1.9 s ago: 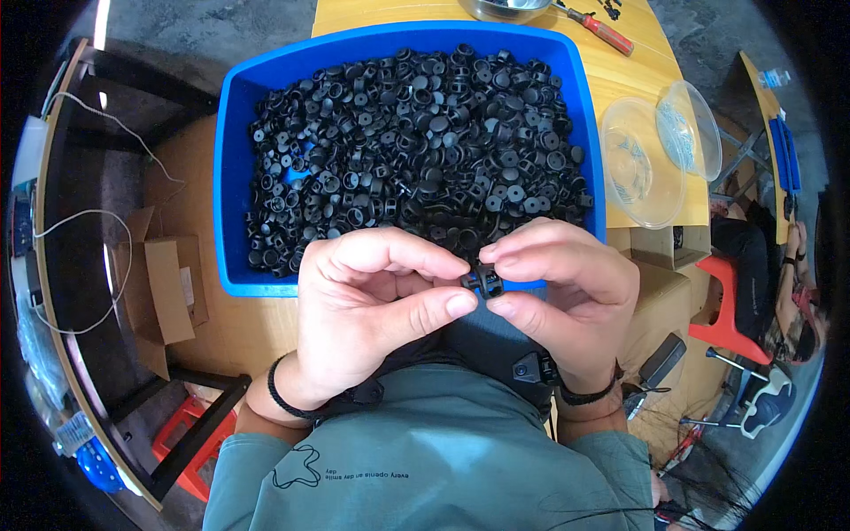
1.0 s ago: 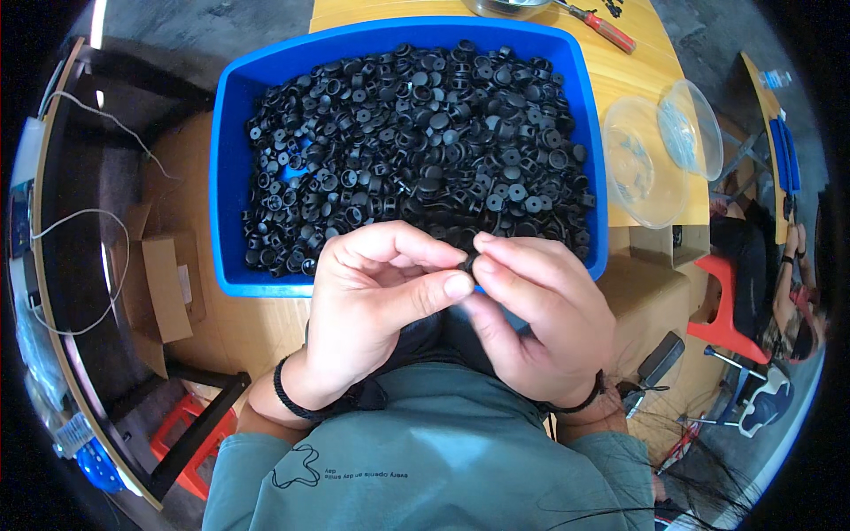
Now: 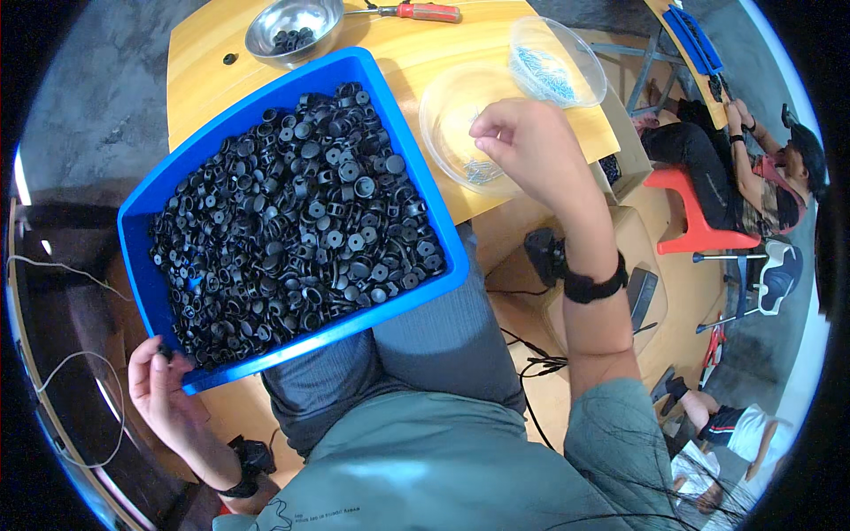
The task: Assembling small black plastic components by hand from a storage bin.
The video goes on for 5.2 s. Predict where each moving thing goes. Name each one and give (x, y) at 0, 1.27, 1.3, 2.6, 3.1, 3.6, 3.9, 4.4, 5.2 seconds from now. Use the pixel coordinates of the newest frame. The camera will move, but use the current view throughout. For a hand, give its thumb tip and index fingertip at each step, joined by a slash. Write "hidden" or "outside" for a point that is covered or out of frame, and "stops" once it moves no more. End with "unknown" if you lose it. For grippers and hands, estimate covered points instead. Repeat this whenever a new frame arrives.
black plastic plunger: hidden hidden hidden (310, 317) (301, 298) (306, 299) (310, 301) (317, 303) (319, 332)
small metal spring: hidden hidden hidden (321, 310) (327, 286) (324, 281) (328, 261) hidden hidden
small metal spring: hidden hidden hidden (330, 309) (348, 283) (331, 286) (337, 259) hidden hidden
left hand: (158, 357)/(155, 339) (215, 365)/(207, 351) (235, 359)/(227, 345) (320, 316)/(317, 299) (309, 291)/(313, 282) (324, 283)/(320, 275) (322, 276)/(318, 264) (318, 320)/(309, 279) (331, 354)/(318, 312)
right hand: (483, 144)/(480, 135) (523, 138)/(515, 132) (525, 140)/(517, 134) (344, 307)/(322, 295) (363, 286)/(350, 267) (339, 282)/(337, 274) (345, 262)/(342, 247) (505, 135)/(508, 122) (341, 329)/(303, 322)

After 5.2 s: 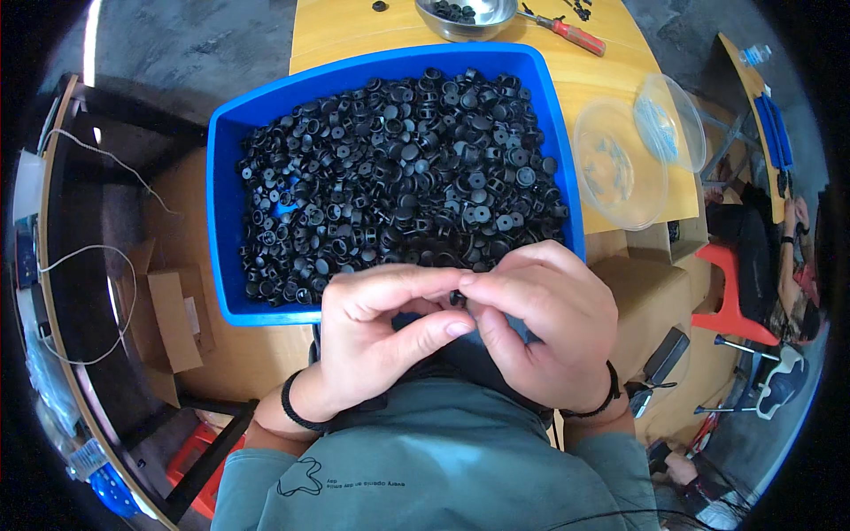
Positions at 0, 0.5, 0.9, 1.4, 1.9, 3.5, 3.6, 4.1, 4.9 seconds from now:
black plastic plunger: (457, 299) (404, 287) (458, 305) (438, 293) (444, 304) (444, 295) (448, 295) (281, 307) (184, 308)
small metal spring: hidden (419, 287) (475, 306) (448, 294) (449, 305) hidden hidden hidden hidden
round black plastic housing: hidden (524, 177) (506, 217) (471, 283) (463, 302) (447, 294) (452, 295) (284, 306) (186, 307)
left hand: (461, 323)/(463, 278) (405, 307)/(403, 262) (449, 320)/(459, 281) (415, 305)/(442, 268) (435, 329)/(431, 284) (434, 310)/(434, 286) (440, 311)/(437, 285) (440, 324)/(436, 268) (181, 315)/(178, 303)
right hand: (480, 301)/(471, 283) (533, 191)/(533, 157) (499, 264)/(474, 222) (475, 302)/(479, 264) (464, 325)/(468, 275) (445, 318)/(451, 277) (453, 310)/(455, 273) (453, 320)/(453, 284) (604, 180)/(603, 175)

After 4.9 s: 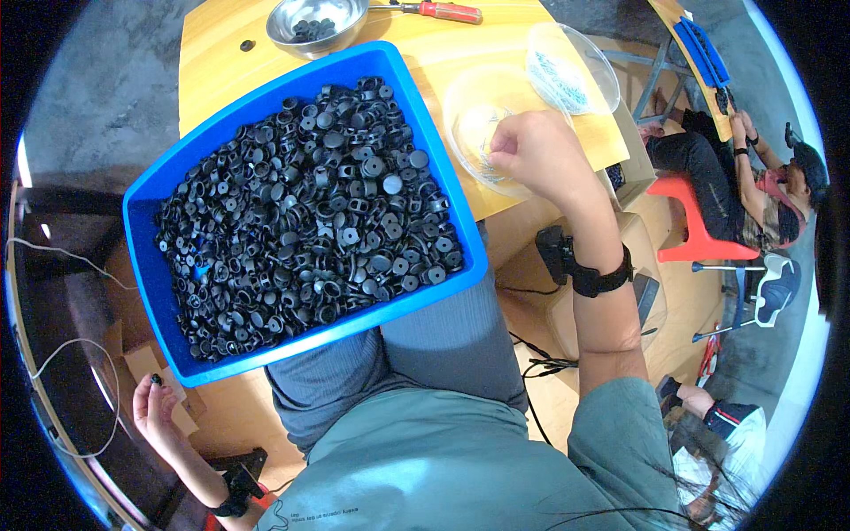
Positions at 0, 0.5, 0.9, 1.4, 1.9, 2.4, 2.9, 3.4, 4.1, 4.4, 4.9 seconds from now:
small metal spring: hidden hidden hidden hidden hidden (398, 237) (382, 231) (360, 252) (329, 283) (316, 297) (322, 292)
black plastic plunger: hidden hidden hidden hidden hidden hidden hidden hidden (360, 306) (311, 297) (316, 293)
left hand: (154, 387)/(149, 377) (172, 371)/(163, 359) (267, 342)/(257, 322) (322, 305)/(313, 281) (334, 316)/(323, 274) (345, 246)/(349, 222) (353, 256)/(356, 225) (353, 274)/(347, 204) (359, 318)/(347, 288) (316, 314)/(298, 286) (317, 312)/(300, 284)
right hand: (504, 150)/(503, 145) (518, 142)/(517, 135) (524, 134)/(514, 120) (506, 149)/(496, 141) (480, 193)/(468, 187) (417, 234)/(408, 223) (401, 233)/(391, 211) (386, 259)/(364, 241) (370, 321)/(346, 244) (371, 215)/(370, 188) (374, 208)/(370, 196)

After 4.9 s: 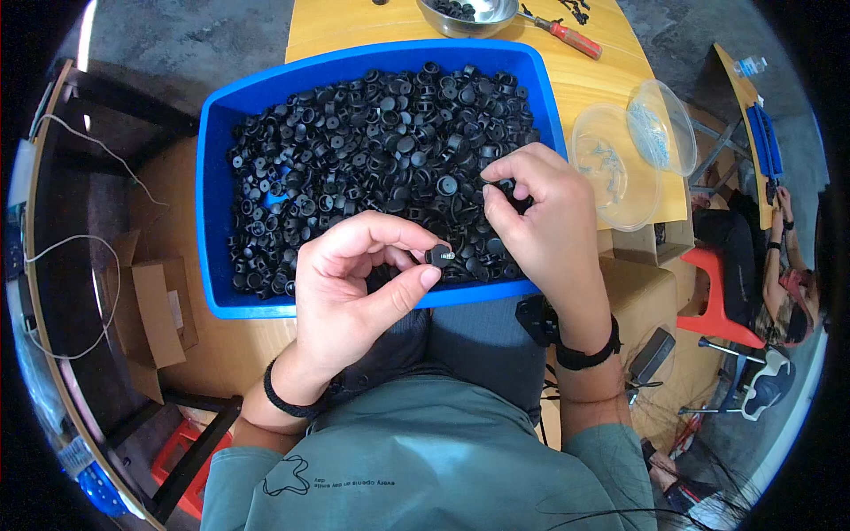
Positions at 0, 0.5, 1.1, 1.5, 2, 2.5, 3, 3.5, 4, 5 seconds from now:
small metal spring: (448, 255) (468, 274) (391, 260) (438, 290) (451, 278) hidden hidden hidden hidden hidden
black plastic plunger: (440, 255) (454, 275) (385, 264) (425, 290) (437, 285) (445, 280) (447, 250) (462, 278) (461, 280) hidden
round black plastic housing: hidden (467, 252) (448, 245) (445, 260) (467, 277) (461, 275) (456, 250) (475, 272) (472, 278) hidden
left hand: (432, 274)/(429, 241) (446, 289)/(446, 257) (378, 282)/(370, 249) (423, 310)/(422, 278) (431, 308)/(428, 277) (439, 302)/(435, 274) (440, 265)/(437, 240) (454, 304)/(443, 275) (453, 310)/(444, 282) (438, 317)/(425, 256)
right hand: (498, 193)/(500, 181) (485, 235)/(492, 233) (454, 262)/(456, 237) (457, 282)/(447, 242) (477, 295)/(473, 241) (473, 293)/(465, 252) (462, 266)/(457, 229) (477, 290)/(475, 246) (472, 298)/(475, 253) (440, 310)/(440, 279)

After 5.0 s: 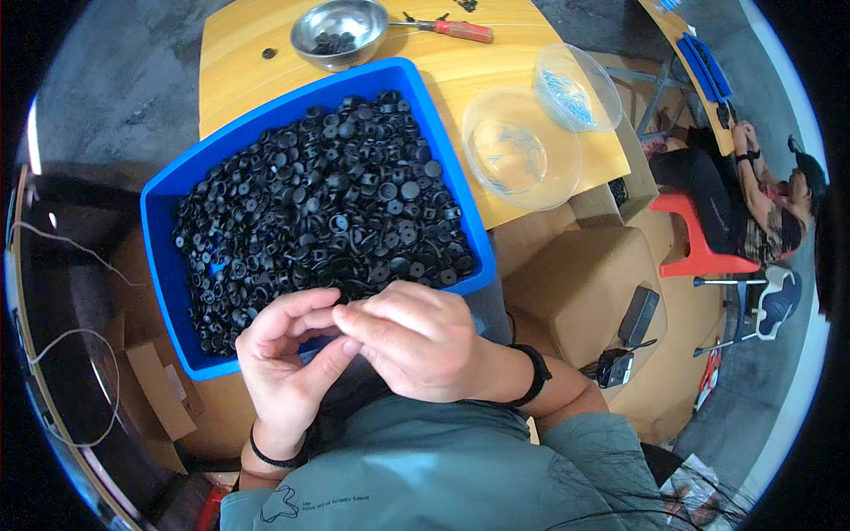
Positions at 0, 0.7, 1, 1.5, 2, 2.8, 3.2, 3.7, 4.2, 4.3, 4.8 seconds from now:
small metal spring: hidden hidden hidden hidden (439, 265) (390, 279) (378, 310) (369, 313) (343, 311) (338, 310) (314, 307)
black plastic plunger: hidden hidden hidden hidden hidden hidden (366, 311) (360, 313) (369, 313) (367, 304) (303, 310)
left hand: (357, 344)/(330, 293) (150, 351)/(149, 341) (159, 367)/(159, 364) (172, 363)/(158, 353) (378, 290)/(380, 264) (364, 301)/(355, 282) (364, 323)/(364, 291) (366, 319)/(362, 292) (384, 325)/(375, 294) (375, 323)/(369, 289) (316, 325)/(295, 291)
right hand: (360, 337)/(339, 312) (548, 159)/(547, 156) (534, 159)/(533, 156) (539, 161)/(542, 154) (455, 263)/(442, 256) (406, 282)/(394, 257) (401, 306)/(386, 279) (393, 309)/(377, 279) (384, 307)/(369, 286) (385, 303)/(371, 280) (436, 236)/(446, 220)

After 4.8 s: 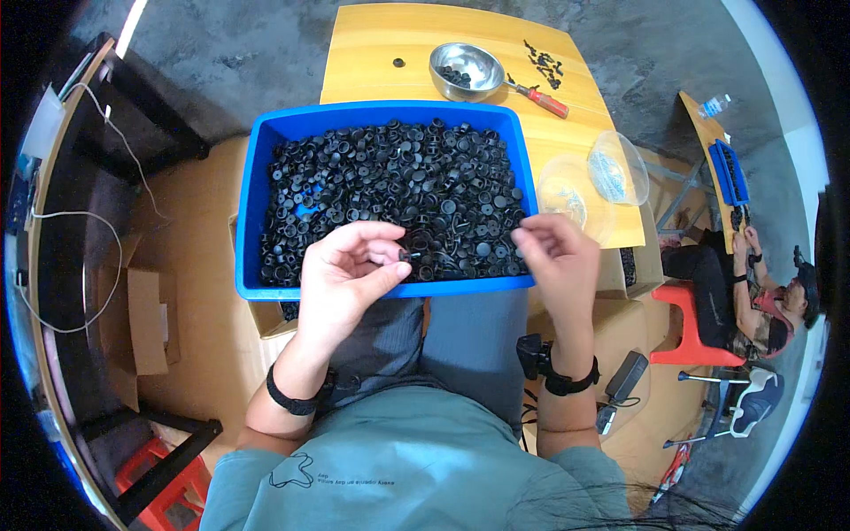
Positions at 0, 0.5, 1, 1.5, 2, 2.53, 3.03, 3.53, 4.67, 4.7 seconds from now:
small metal spring: (414, 255) (419, 272) (470, 286) hidden hidden hidden hidden hidden hidden hidden
black plastic plunger: (404, 255) (409, 272) (461, 291) (492, 270) (528, 266) (504, 279) (310, 275) (192, 268) hidden hidden
round black plastic housing: hidden (480, 257) (474, 281) (504, 267) (536, 264) (507, 279) (312, 274) (193, 267) hidden hidden
left hand: (408, 271)/(405, 237) (406, 290)/(406, 260) (454, 307)/(453, 276) (487, 288)/(483, 256) (523, 283)/(521, 258) (503, 300)/(499, 275) (458, 317)/(452, 272) (186, 263)/(187, 259) (427, 255)/(431, 245) (425, 254)/(430, 246)
right hand: (513, 235)/(521, 227) (478, 268)/(486, 237) (476, 302)/(479, 261) (505, 285)/(509, 248) (536, 277)/(544, 250) (501, 298)/(520, 259) (460, 313)/(465, 287) (572, 219)/(571, 217) (550, 269)/(550, 259) (542, 271)/(541, 261)

